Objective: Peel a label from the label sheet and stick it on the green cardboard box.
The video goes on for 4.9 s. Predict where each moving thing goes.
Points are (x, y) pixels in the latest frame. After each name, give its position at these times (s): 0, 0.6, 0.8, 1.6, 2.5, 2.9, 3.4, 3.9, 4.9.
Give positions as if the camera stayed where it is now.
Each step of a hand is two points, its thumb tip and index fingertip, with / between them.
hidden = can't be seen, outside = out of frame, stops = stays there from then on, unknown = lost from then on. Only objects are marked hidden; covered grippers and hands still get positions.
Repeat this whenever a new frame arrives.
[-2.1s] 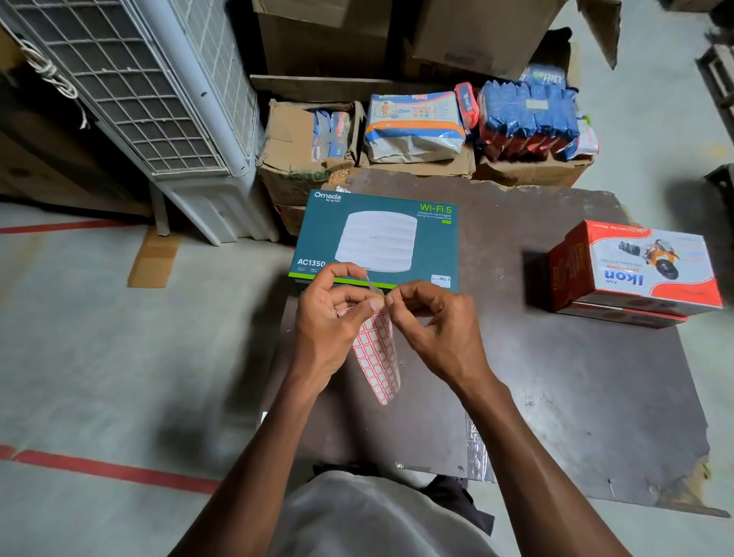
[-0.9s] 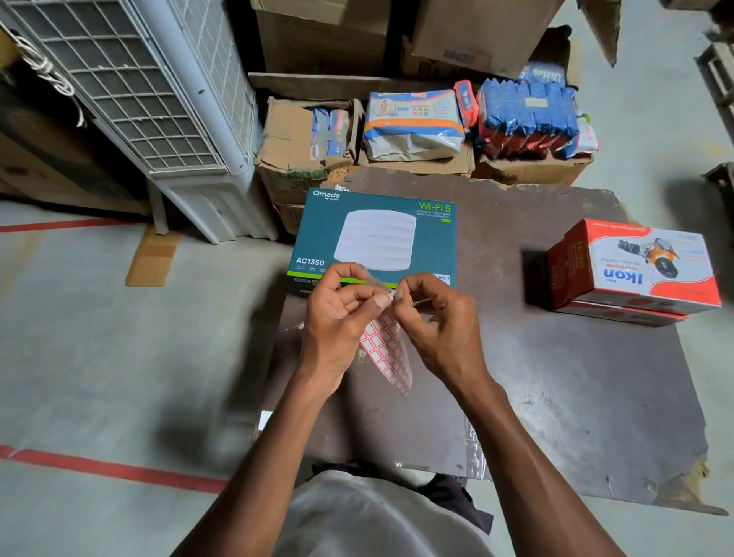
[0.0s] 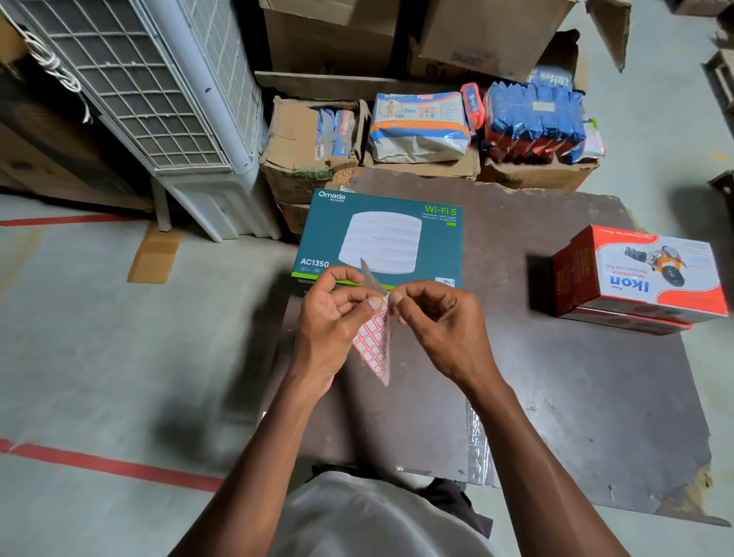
red and white label sheet: (374, 333) (378, 343) (372, 346) (366, 378) stops
green Omada Wi-Fi box: (380, 241) (380, 241) (380, 241) (380, 241) (378, 240) (376, 239) (375, 235) (376, 220) (404, 228)
small sticker label: hidden (391, 302) (386, 306) (373, 334) (429, 280) (433, 285) (447, 270) (458, 270) (428, 232)
left hand: (384, 300)/(363, 281) (359, 305)/(350, 303) (347, 319)/(346, 315) (337, 359)/(335, 355) (328, 281)/(292, 257) (327, 277)/(305, 274) (315, 242)/(301, 256) (327, 203)/(299, 193) (361, 256)/(362, 178)
right hand: (397, 296)/(391, 299) (402, 292)/(395, 298) (399, 300)/(392, 309) (387, 331)/(379, 339) (432, 284)/(435, 292) (443, 296)/(440, 294) (456, 280)/(455, 280) (465, 276)/(465, 276) (440, 229)/(433, 232)

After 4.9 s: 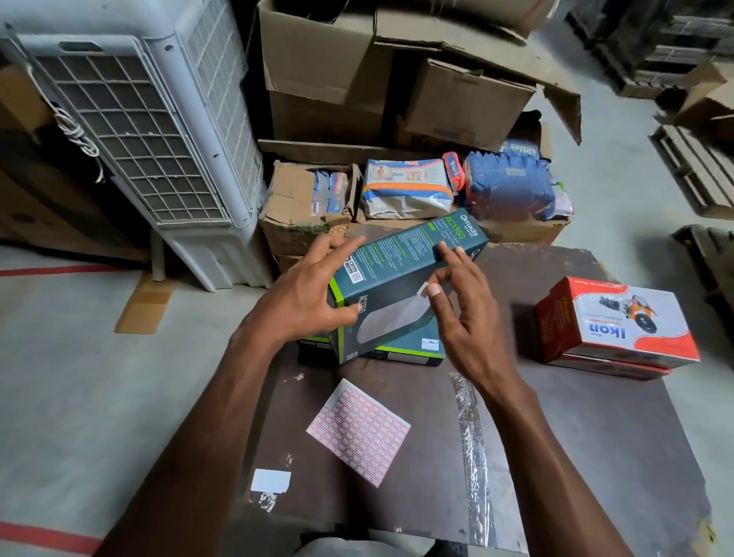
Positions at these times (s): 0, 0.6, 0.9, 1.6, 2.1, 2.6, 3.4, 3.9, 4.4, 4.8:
green Omada Wi-Fi box: (401, 285) (410, 298) (406, 309) (406, 324) (403, 325) (400, 320) (397, 313) (410, 299) (413, 291) (372, 278)
small sticker label: (423, 289) (456, 271) (428, 269) (407, 293) (405, 295) (406, 290) (406, 290) (406, 290) hidden hidden
left hand: (361, 308)/(362, 238) (391, 321)/(393, 266) (392, 344)/(394, 285) (396, 358)/(399, 284) (398, 357)/(399, 292) (395, 351)/(401, 287) (394, 342)/(394, 276) (389, 311)/(392, 251) (415, 289)/(391, 232) (345, 252)/(317, 217)
right hand: (432, 284)/(426, 286) (466, 267)/(458, 271) (437, 267)/(434, 270) (417, 289)/(415, 289) (429, 302)/(412, 295) (437, 289)/(421, 280) (423, 290)/(407, 275) (437, 309)/(429, 274) (444, 310)/(469, 272) (457, 330)/(442, 340)

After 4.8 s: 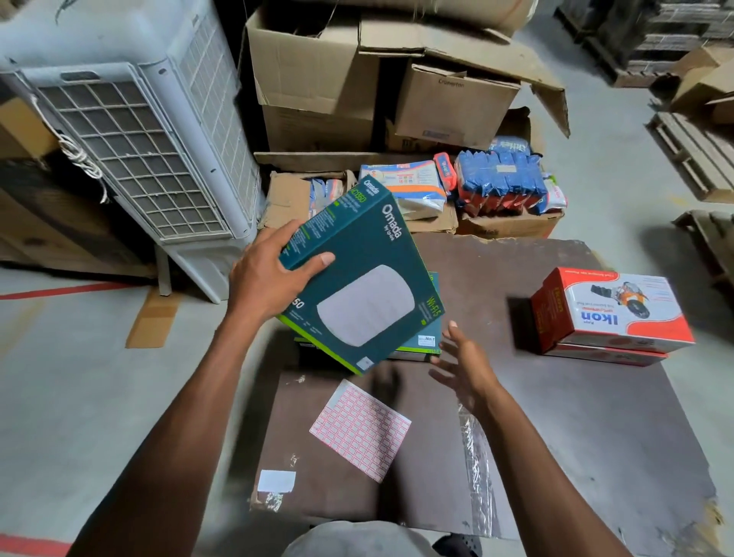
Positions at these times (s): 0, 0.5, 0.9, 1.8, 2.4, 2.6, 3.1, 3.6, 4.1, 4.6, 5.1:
red and white label sheet: (360, 430) (360, 430) (360, 430) (360, 430) (362, 424) (363, 421) (345, 383) (354, 380) (354, 383) stops
green Omada Wi-Fi box: (357, 276) (370, 319) (378, 313) (370, 300) stops
left hand: (331, 253)/(304, 222) (290, 289)/(296, 287) (312, 315)/(313, 306) (295, 320)/(287, 313) (343, 433)/(321, 412) (332, 429)/(322, 411) (341, 384)/(342, 382) (351, 367)/(358, 357) (355, 351)/(359, 350) stops
right hand: (446, 324)/(433, 334) (437, 350)/(434, 338) (441, 335)/(447, 317) (439, 312)/(453, 300) (403, 406)/(402, 388) (399, 411)/(394, 395) (356, 388)/(349, 385) (363, 359)/(360, 359) (365, 353)/(361, 352) (367, 353)/(363, 353) (370, 349)/(368, 354)

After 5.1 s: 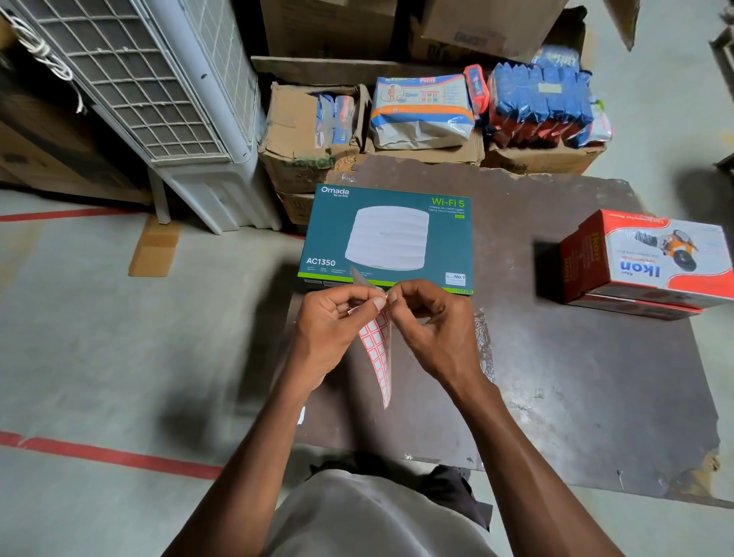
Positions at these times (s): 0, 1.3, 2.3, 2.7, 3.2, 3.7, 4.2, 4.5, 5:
red and white label sheet: (377, 342) (393, 332) (387, 364) (396, 364) stops
green Omada Wi-Fi box: (388, 239) (388, 239) (388, 239) (388, 239) (392, 239) (399, 224) (428, 198) (421, 213) (423, 201)
small sticker label: hidden (400, 299) (396, 327) (419, 305) (446, 272) (464, 247) (484, 199) (453, 218) (451, 232)
left hand: (378, 301)/(384, 294) (371, 307)/(376, 306) (358, 350)/(356, 340) (356, 289)/(352, 278) (356, 259)/(312, 230) (357, 254)/(315, 225) (403, 278)/(362, 250) (414, 300)/(376, 280) (428, 177)/(394, 74)
right hand: (393, 297)/(390, 303) (409, 295)/(401, 302) (407, 324)/(400, 330) (428, 303)/(423, 308) (448, 274)/(446, 275) (465, 257)/(466, 251) (496, 195)/(491, 195) (466, 210)/(458, 213) (459, 223)/(456, 226)

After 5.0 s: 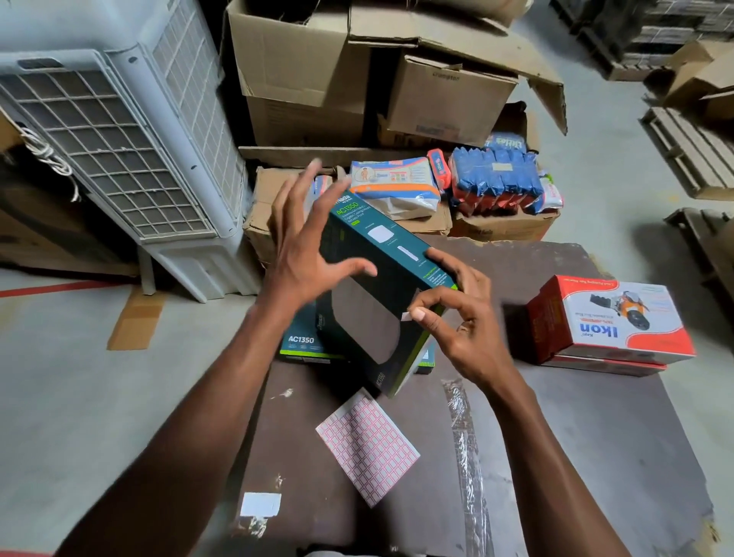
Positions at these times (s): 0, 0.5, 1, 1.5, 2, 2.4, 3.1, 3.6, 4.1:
green Omada Wi-Fi box: (378, 289) (384, 304) (386, 322) (395, 340) (386, 318) (386, 322) (381, 326) stops
small sticker label: (406, 316) (423, 307) (414, 269) (416, 292) (397, 276) (391, 284) (380, 286) stops
left hand: (382, 268)/(347, 185) (401, 282)/(389, 219) (397, 321)/(365, 261) (405, 354)/(370, 295) (399, 334)/(369, 278) (398, 335)/(370, 283) (385, 330)/(361, 281) (391, 330)/(364, 278) (391, 334)/(364, 280)
right hand: (412, 308)/(410, 310) (430, 299)/(426, 298) (427, 264)/(422, 268) (426, 280)/(422, 286) (406, 266)/(403, 267) (401, 276)/(399, 276) (399, 292)/(386, 287) (386, 272)/(388, 275) (385, 269)/(390, 274)

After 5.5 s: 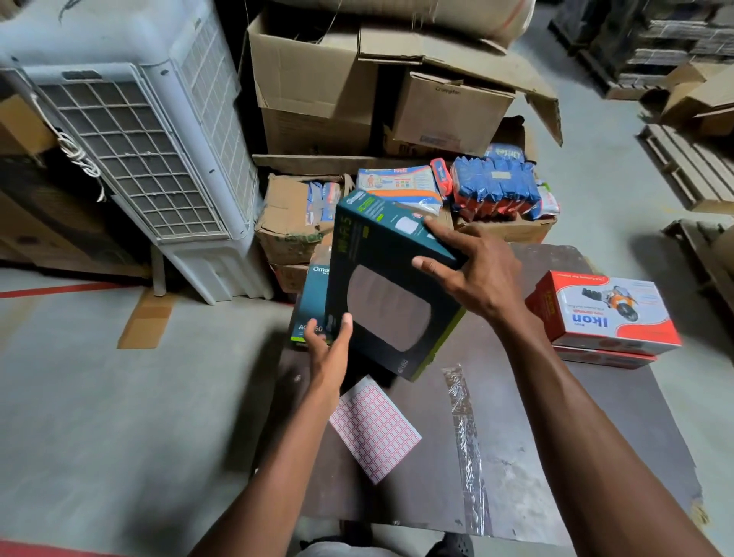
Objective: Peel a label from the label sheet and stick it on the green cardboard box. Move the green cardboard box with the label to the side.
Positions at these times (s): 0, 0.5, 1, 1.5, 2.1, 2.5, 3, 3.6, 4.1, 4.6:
green Omada Wi-Fi box: (396, 287) (402, 277) (464, 284) (590, 288) (617, 292) (609, 295) (611, 295) stops
left hand: (347, 314)/(317, 319) (326, 309)/(321, 299) (401, 274)/(381, 247) (527, 283)/(521, 261) (563, 289)/(556, 272) (555, 290)/(544, 273) (563, 288)/(541, 272) (547, 289)/(509, 273) (395, 336)/(385, 323) (337, 393)/(334, 385)
right hand: (419, 256)/(432, 216) (501, 254)/(510, 230) (554, 308)/(549, 299) (693, 304)/(684, 299) (707, 298)/(698, 291) (697, 298)/(688, 292) (697, 299)/(691, 296) (662, 292)/(667, 277) (460, 349)/(462, 332) (384, 413)/(385, 400)

